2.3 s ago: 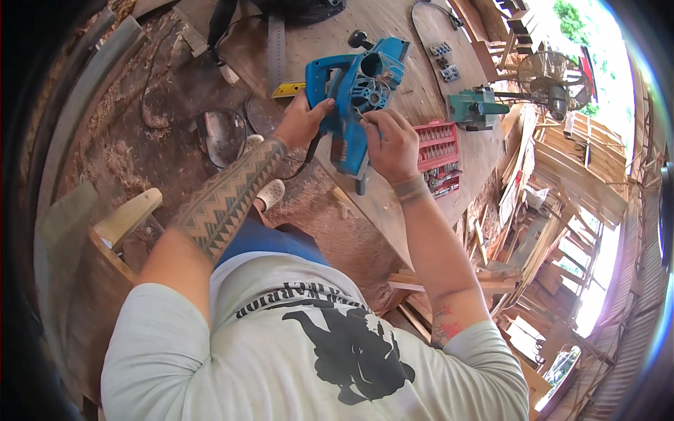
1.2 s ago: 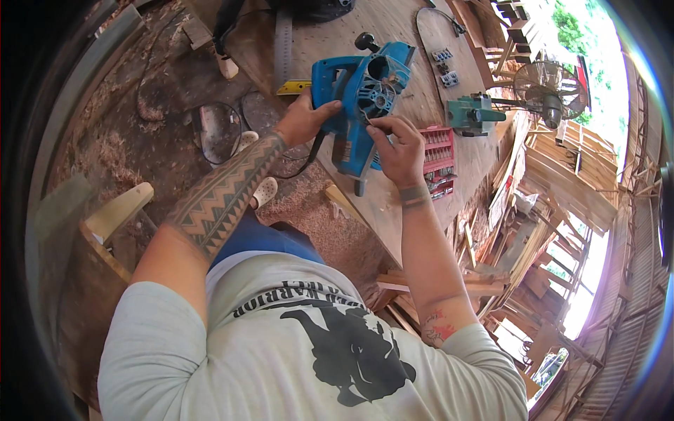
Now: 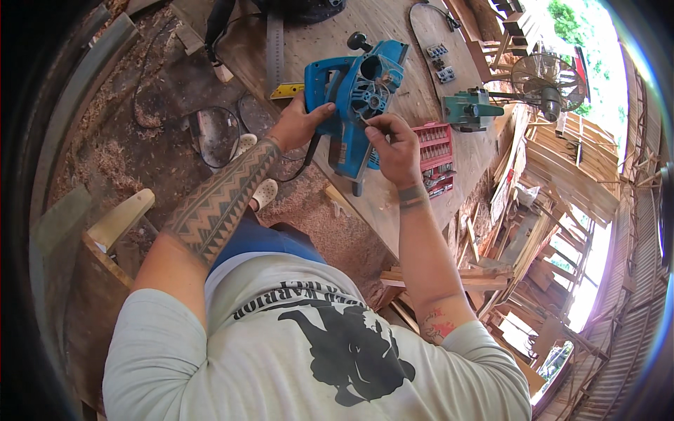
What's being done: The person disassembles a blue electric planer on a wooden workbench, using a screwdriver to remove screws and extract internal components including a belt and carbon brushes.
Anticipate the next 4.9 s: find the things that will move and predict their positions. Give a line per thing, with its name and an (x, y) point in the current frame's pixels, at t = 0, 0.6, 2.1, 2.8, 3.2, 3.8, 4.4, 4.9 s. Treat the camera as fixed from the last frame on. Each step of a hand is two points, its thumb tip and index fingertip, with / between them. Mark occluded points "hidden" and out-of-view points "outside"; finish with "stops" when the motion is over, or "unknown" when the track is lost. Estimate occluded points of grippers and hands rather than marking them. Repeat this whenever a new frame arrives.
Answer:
black-handled screwdriver: (359, 179) (359, 179) (359, 179) (357, 164) (349, 158) (372, 159) (407, 149) (418, 116)
left hand: (332, 105)/(316, 96) (348, 130)/(354, 103) (280, 83)/(277, 63) (262, 79)/(256, 68) (244, 68)/(240, 59) (301, 118)/(299, 112) (348, 127)/(353, 113) (346, 123)/(348, 106)
right hand: (369, 133)/(370, 125) (365, 126)/(373, 117) (369, 147)/(368, 145) (349, 185)/(360, 174) (341, 179)/(351, 167) (357, 184)/(357, 173) (410, 169)/(414, 166) (408, 117)/(422, 104)

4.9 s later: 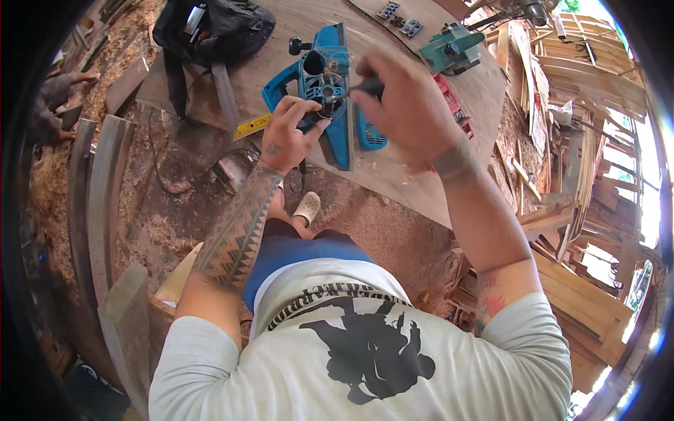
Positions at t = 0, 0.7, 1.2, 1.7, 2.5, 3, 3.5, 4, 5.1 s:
blue electric planer: (321, 93) (319, 96) (320, 91) (306, 87) (275, 86) (299, 88) (319, 93) stops
black-handled screwdriver: (360, 88) (325, 55) (388, 116) (372, 131) (351, 131) (357, 119) (358, 126) (361, 123) (366, 119)
left hand: (324, 122)/(317, 107) (327, 125)/(318, 108) (326, 131)/(313, 107) (285, 115)/(281, 92) (257, 99)/(248, 77) (285, 114)/(277, 85) (309, 124)/(297, 98) (314, 128)/(303, 104) (312, 124)/(306, 104)
right hand: (356, 93)/(364, 74) (317, 53)/(321, 20) (391, 114)/(408, 117) (368, 149)/(373, 149) (350, 157)/(354, 139) (359, 145)/(363, 129) (366, 146)/(366, 129) (368, 139)/(368, 125) (376, 136)/(378, 125)

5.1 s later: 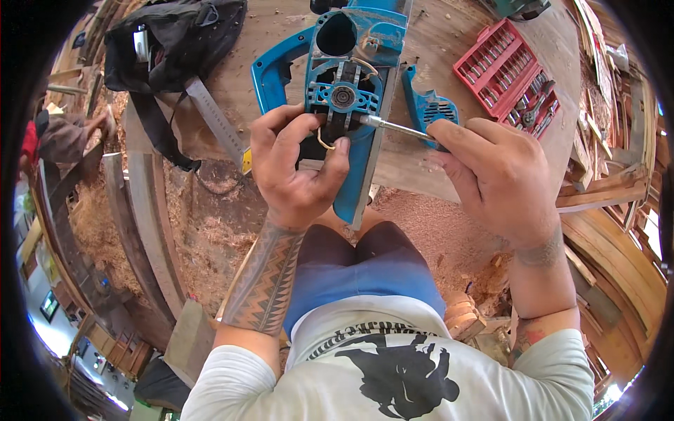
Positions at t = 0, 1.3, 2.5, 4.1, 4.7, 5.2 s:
black-handled screwdriver: (423, 136) (403, 168) (401, 169) (416, 130) stops
left hand: (338, 142)/(317, 119) (316, 137)/(310, 114) (320, 133)/(306, 110) (330, 136)/(320, 115) (331, 138)/(317, 109) (328, 140)/(313, 110)
right hand: (443, 158)/(445, 139) (423, 194)/(410, 167) (425, 201)/(418, 173) (433, 147)/(423, 128) (448, 156)/(431, 128) (445, 148)/(427, 122)

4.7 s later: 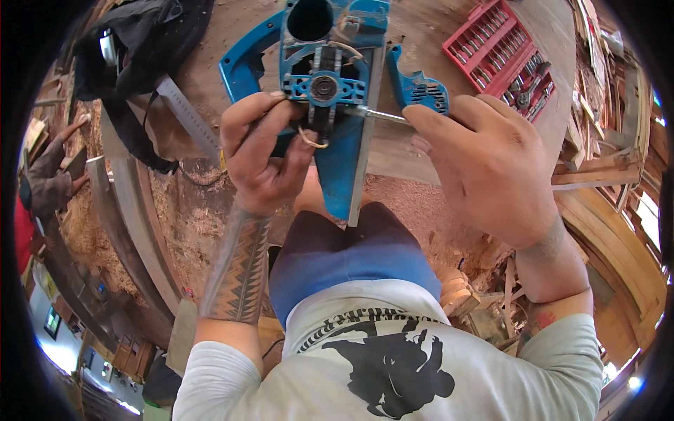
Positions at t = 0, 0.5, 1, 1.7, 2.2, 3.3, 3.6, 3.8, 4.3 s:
blue electric planer: (324, 82) (318, 85) (317, 88) (308, 80) (300, 74) (275, 92) (288, 89) (296, 87) (314, 77)
black-handled screwdriver: (404, 120) (401, 116) (396, 117) (433, 134) (464, 117) (465, 115) (471, 117) stops
left hand: (307, 131)/(290, 100) (304, 134)/(286, 103) (301, 138)/(284, 106) (286, 147)/(271, 120) (280, 139)/(264, 117) (249, 172)/(219, 119) (265, 148)/(237, 110) (281, 139)/(258, 107) (297, 134)/(290, 121)
right hand: (438, 146)/(418, 118) (434, 138)/(414, 110) (417, 134)/(399, 113) (437, 157)/(437, 138) (468, 136)/(475, 112) (467, 143)/(481, 121) (473, 142)/(487, 124) (449, 164)/(466, 141) (322, 162)/(336, 139)

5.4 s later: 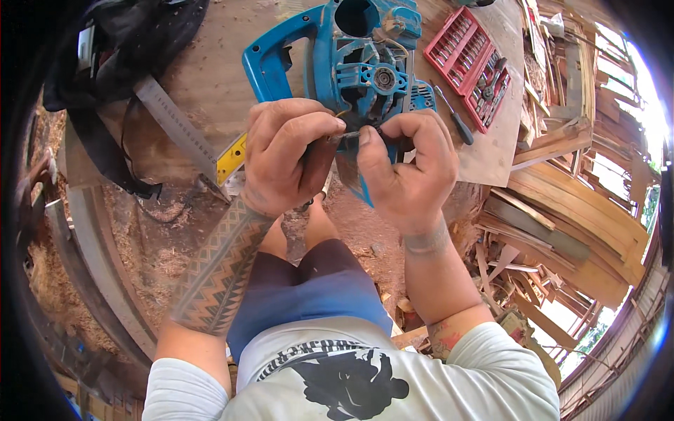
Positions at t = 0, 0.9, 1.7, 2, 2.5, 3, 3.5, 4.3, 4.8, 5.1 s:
blue electric planer: (358, 72) (354, 82) (356, 90) (358, 89) (332, 83) (331, 70) (324, 58) (332, 39) (332, 41) (325, 36)
small metal retaining clip: (351, 135) (359, 127) (415, 107) (434, 101) hidden hidden hidden hidden hidden hidden
left hand: (329, 130)/(338, 123) (330, 125)/(338, 118) (329, 126)/(336, 118) (306, 97)/(313, 87) (301, 70)/(305, 49) (343, 182)/(323, 137) (280, 146)/(273, 88) (311, 71)/(297, 66) (287, 46)/(260, 62) (275, 45)/(251, 59)
right hand: (368, 137)/(388, 136) (382, 128)/(397, 132) (391, 137)/(397, 138) (442, 109)/(431, 112) (401, 124)/(413, 126) (397, 121)/(414, 117) (368, 5)/outside outside outside/(351, 2) outside

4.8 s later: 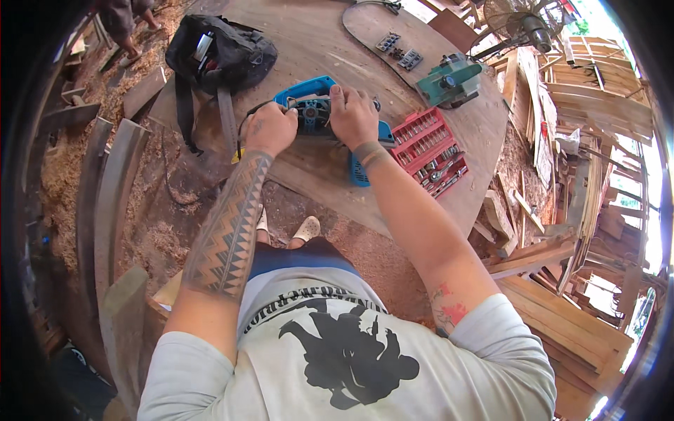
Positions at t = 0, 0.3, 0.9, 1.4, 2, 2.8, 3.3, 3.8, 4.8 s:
small dark carbon brush: hidden hidden hidden hidden (279, 144) (337, 178) (349, 192) (345, 193) (358, 199)
left hand: (293, 109)/(281, 113) (291, 107)/(280, 110) (289, 104)/(286, 109) (292, 103)/(282, 102) (267, 146)/(252, 129) (316, 193)/(321, 164) (323, 195)/(329, 171) (316, 195)/(325, 180) (320, 202)/(328, 186)
right hand: (335, 88)/(339, 93) (335, 85)/(341, 92) (336, 85)/(341, 93) (335, 86)/(342, 93) (310, 163)/(318, 143) (341, 194)/(348, 162) (355, 205)/(356, 180) (349, 211)/(343, 183) (362, 214)/(373, 186)

